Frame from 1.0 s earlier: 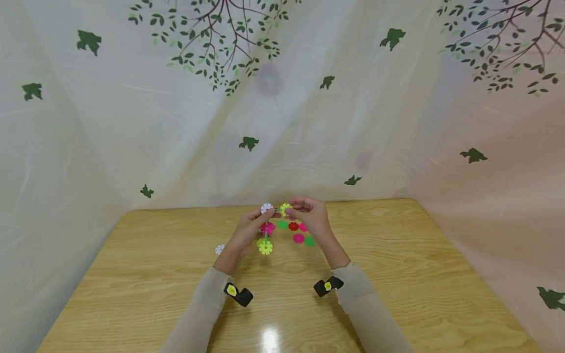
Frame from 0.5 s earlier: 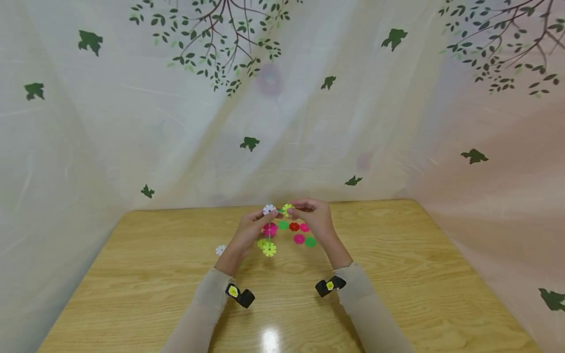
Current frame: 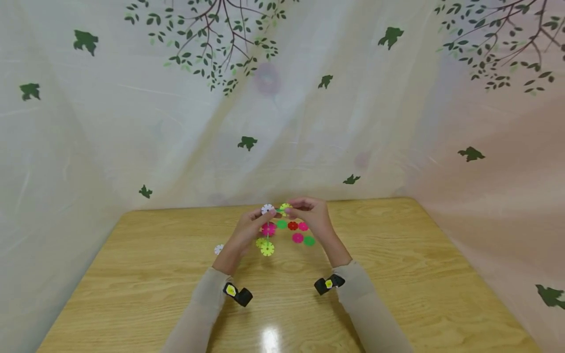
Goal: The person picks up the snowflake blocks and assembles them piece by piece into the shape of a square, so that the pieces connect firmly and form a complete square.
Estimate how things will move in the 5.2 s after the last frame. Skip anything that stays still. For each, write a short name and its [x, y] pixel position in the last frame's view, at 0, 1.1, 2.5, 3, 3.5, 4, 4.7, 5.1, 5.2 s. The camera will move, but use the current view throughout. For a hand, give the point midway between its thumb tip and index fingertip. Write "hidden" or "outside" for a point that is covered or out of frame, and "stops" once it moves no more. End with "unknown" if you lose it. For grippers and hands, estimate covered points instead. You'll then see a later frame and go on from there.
green snowflake block: [309, 240] [309, 240] [309, 240] [310, 241] [307, 234] [298, 214] [290, 208] stops
right hand: [288, 206] [286, 207] [308, 240] [311, 242] [308, 231] [300, 214] [293, 209] stops

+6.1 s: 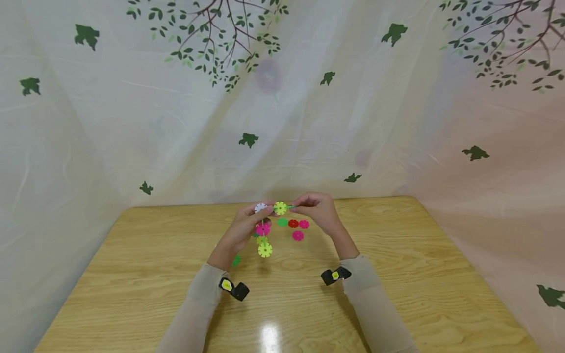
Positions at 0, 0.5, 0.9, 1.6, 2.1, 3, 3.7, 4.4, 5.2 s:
multicolored snowflake block assembly: [264, 227] [264, 228] [264, 228] [259, 229] [261, 236] stops
green snowflake block: [290, 207] [290, 206] [291, 208] [287, 209] [284, 211] [280, 212] stops
pink snowflake block: [298, 236] [298, 236] [298, 236] [298, 236] [298, 236] [298, 236] [298, 236] [298, 236] [291, 206]
right hand: [293, 207] [293, 207] [292, 208] [288, 210] [284, 212] [284, 210] [297, 233] [298, 236] [292, 203]

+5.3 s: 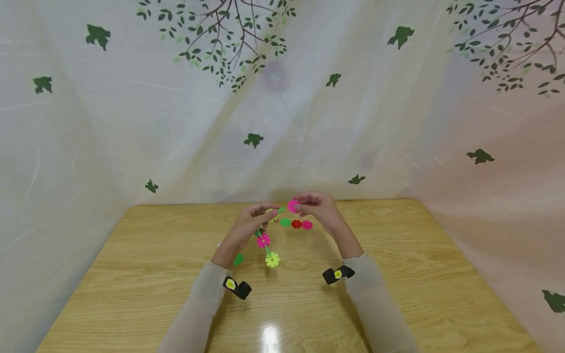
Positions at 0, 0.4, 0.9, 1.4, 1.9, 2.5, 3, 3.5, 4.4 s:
multicolored snowflake block assembly: [264, 239] [263, 241] [264, 242] [265, 241] [264, 241] [264, 242] [273, 247] [281, 250] [280, 252]
green snowflake block: [282, 209] [282, 210] [282, 210] [281, 210] [280, 211] [281, 213] [282, 220] [283, 226] [280, 231]
pink snowflake block: [294, 206] [291, 207] [290, 208] [290, 208] [289, 208] [289, 210] [291, 212] [286, 217] [281, 222]
left hand: [279, 210] [279, 211] [280, 212] [281, 211] [281, 210] [281, 212] [285, 214] [286, 220] [280, 221]
right hand: [295, 203] [292, 204] [291, 205] [291, 205] [290, 205] [291, 206] [292, 208] [288, 212] [300, 213]

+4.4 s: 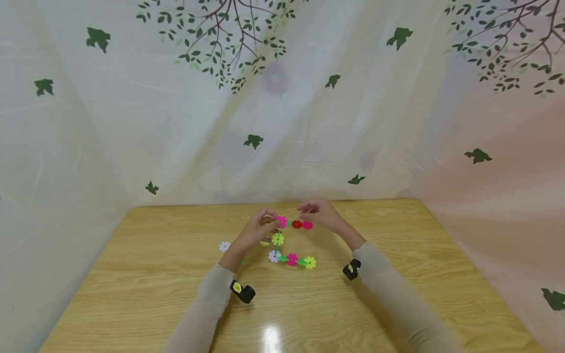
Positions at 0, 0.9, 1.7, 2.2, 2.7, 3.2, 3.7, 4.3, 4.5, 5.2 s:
pink snowflake block: [307, 226] [308, 225] [308, 229] [299, 223] [292, 220] stops
right hand: [299, 213] [308, 227] [307, 228] [299, 222] [293, 221] [291, 221] [290, 224] [288, 223] [291, 222] [301, 222]

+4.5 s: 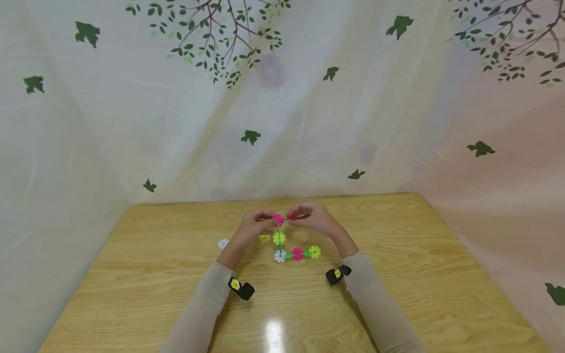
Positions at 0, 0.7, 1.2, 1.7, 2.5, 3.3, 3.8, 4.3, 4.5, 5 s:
right hand: [290, 219] [301, 218] [297, 222] [303, 223] [297, 214] [295, 216] [292, 214] stops

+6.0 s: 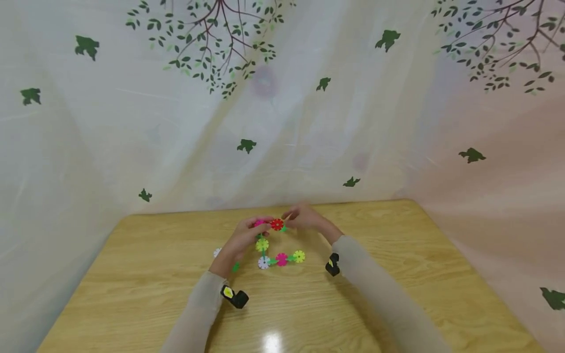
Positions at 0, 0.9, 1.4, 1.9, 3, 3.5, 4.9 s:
multicolored snowflake block assembly: [267, 257] [266, 257] [265, 257] [264, 257] [261, 258] [262, 259] [248, 258]
pink snowflake block: [260, 224] [259, 226] [258, 225] [255, 226] [254, 225] [255, 225] [242, 223]
red snowflake block: [277, 225] [277, 225] [275, 224] [272, 224] [270, 224] [271, 224] [257, 223]
green snowflake block: [283, 228] [289, 233] [291, 231] [291, 225] [278, 222] [279, 222] [266, 223]
left hand: [273, 222] [277, 223] [276, 222] [274, 222] [272, 222] [273, 223] [261, 226]
right hand: [285, 221] [289, 234] [292, 234] [292, 224] [282, 224] [284, 224] [273, 230]

